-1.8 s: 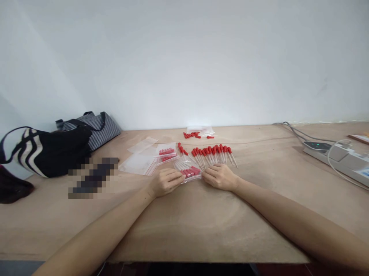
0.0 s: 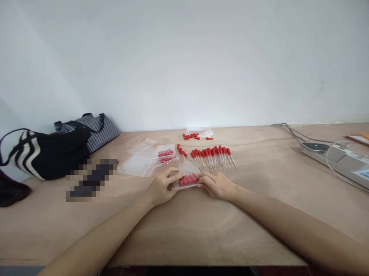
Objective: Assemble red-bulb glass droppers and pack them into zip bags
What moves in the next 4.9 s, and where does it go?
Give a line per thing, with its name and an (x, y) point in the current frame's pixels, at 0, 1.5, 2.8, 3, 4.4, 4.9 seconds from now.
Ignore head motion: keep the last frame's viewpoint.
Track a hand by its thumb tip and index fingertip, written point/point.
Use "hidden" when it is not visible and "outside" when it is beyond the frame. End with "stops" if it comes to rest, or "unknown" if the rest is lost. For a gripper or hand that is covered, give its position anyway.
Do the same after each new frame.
clear zip bag of droppers: (187, 176) (162, 152) stops
clear zip bag: (142, 146) hidden (177, 183) (177, 183) (175, 182) (179, 185)
red-bulb glass dropper: hidden hidden (183, 154) (186, 148) (188, 187) (180, 191)
right hand: (200, 185)/(200, 185) (194, 195)/(197, 192) (180, 154)/(182, 153) (183, 151)/(185, 147) (194, 188)/(193, 186) (186, 189)/(192, 190)

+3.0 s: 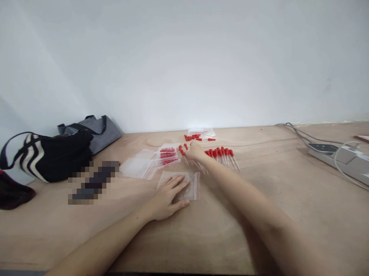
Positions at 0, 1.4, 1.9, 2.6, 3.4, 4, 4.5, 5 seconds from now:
clear zip bag: (179, 186) (177, 186) (181, 189) (183, 189) (187, 188) (185, 188) (183, 188) (182, 184)
red-bulb glass dropper: (187, 150) (190, 190) (182, 194) (187, 189) stops
red-bulb glass dropper: (184, 157) (184, 157) (184, 157) (183, 156) (220, 167) (198, 180) (189, 188) (195, 186)
left hand: (188, 203)/(189, 182) (190, 196)/(193, 182) (178, 201)/(180, 178) (170, 204)/(177, 184) (176, 203)/(182, 183) (176, 203)/(181, 179) (177, 203)/(183, 182) (171, 196)/(178, 180)
right hand: (185, 152)/(186, 148) (196, 191)/(195, 189) (188, 191)/(194, 192) (180, 156)/(180, 156) (220, 163)/(225, 159) (201, 180)/(207, 177) (195, 183)/(195, 183) (188, 152)/(185, 152)

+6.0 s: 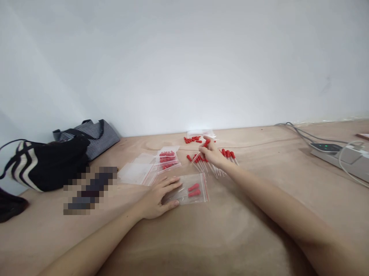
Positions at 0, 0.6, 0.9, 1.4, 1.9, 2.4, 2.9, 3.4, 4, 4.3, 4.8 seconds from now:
clear zip bag: (187, 189) (192, 189) (194, 189) (193, 189) (194, 189) (194, 189) (195, 189) (194, 189) (193, 188) (194, 192) (203, 195)
red-bulb glass dropper: (202, 150) (223, 172) (211, 180) (200, 186) (199, 190) stops
red-bulb glass dropper: (193, 163) (193, 163) (193, 163) (193, 163) (193, 163) (191, 160) (224, 166) (212, 180) (199, 183) (198, 188) (206, 189)
left hand: (178, 203)/(183, 185) (184, 202)/(190, 184) stops
right hand: (201, 148)/(200, 140) (223, 165)/(224, 169) (213, 178)/(219, 174) (207, 184)/(207, 182) (213, 169)/(212, 170) (184, 159)/(187, 156) (225, 154)/(225, 151) (218, 179)/(218, 177) (208, 180)/(202, 176) (211, 186)/(207, 188) (234, 161)/(234, 163)

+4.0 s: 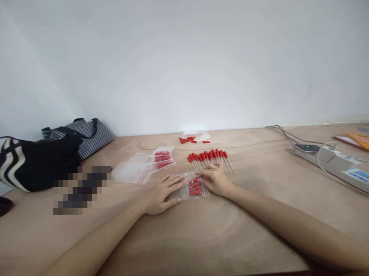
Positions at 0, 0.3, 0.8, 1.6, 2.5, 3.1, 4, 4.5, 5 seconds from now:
clear zip bag: (187, 186) (189, 190) (196, 193) (201, 189) (201, 188) (197, 188) (189, 186) (186, 179) (183, 176)
red-bulb glass dropper: (193, 181) (192, 185) (200, 186) (200, 186) hidden hidden hidden hidden hidden
red-bulb glass dropper: (228, 159) (228, 159) (227, 159) (232, 163) (208, 183) (198, 183) (193, 180) hidden hidden
left hand: (180, 200)/(188, 182) (180, 201)/(189, 186) (188, 212)/(197, 189) (194, 212)/(204, 192) (194, 213)/(204, 193) (194, 213)/(204, 195) (177, 196)/(198, 204) (168, 185)/(178, 191) (178, 193)/(181, 191)
right hand: (201, 178)/(196, 175) (205, 184)/(201, 186) (226, 161)/(227, 162) (232, 157)/(234, 149) (216, 183)/(214, 184) (210, 183)/(208, 184) (202, 190)/(210, 193) (209, 176)/(203, 173) (198, 184)/(202, 188)

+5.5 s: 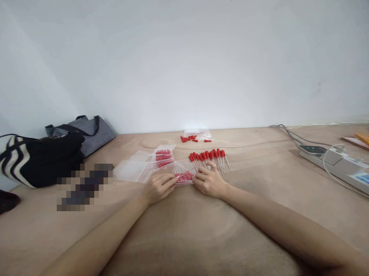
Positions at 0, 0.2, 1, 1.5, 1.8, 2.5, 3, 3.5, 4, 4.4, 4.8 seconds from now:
left hand: (175, 183)/(178, 182) (175, 183)/(178, 184) (181, 184)/(184, 185) (181, 183)/(184, 182) (176, 181)/(182, 180) (176, 182)/(181, 180) (180, 181)/(184, 181) (177, 183)/(185, 183) (179, 180)/(184, 181) (180, 180)/(184, 180) (188, 181)/(192, 182)
right hand: (195, 179)/(196, 182) (196, 179)/(197, 183) (192, 181)/(191, 184) (188, 180)/(189, 183) (189, 178)/(188, 180) (185, 179)/(186, 184) (188, 180)/(187, 182) (196, 178)/(195, 182) (196, 183)/(195, 180) (198, 177)/(196, 180) (194, 180)/(194, 182)

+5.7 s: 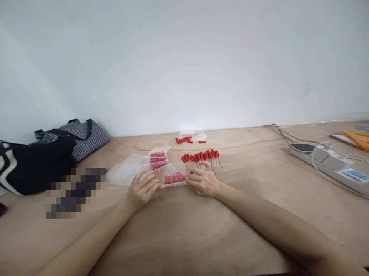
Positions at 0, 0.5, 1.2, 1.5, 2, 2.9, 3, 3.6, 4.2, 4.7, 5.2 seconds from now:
clear zip bag: (174, 175) (171, 181) (164, 156) stops
clear zip bag: (124, 174) (124, 174) (124, 174) (124, 174) (112, 196) (179, 195) (179, 194) (179, 194) (177, 193) (178, 189) (177, 189)
left hand: (160, 185)/(160, 188) (166, 187)/(177, 181) (170, 160)/(175, 157) (168, 167)/(166, 155) (142, 200)/(132, 190) (193, 214)/(193, 181) (193, 213)/(194, 181) (193, 212)/(193, 181) (190, 208)/(188, 178) (189, 200)/(187, 177) (189, 200)/(188, 178)
right hand: (191, 181)/(190, 184) (190, 187)/(190, 182) (192, 179)/(193, 179) (193, 179)/(193, 179) (193, 179)/(193, 180) (204, 194)/(200, 193) (204, 195)/(199, 193) (203, 199)/(198, 195) (205, 229)/(186, 200) (200, 167)/(200, 169) (189, 158)/(190, 157)

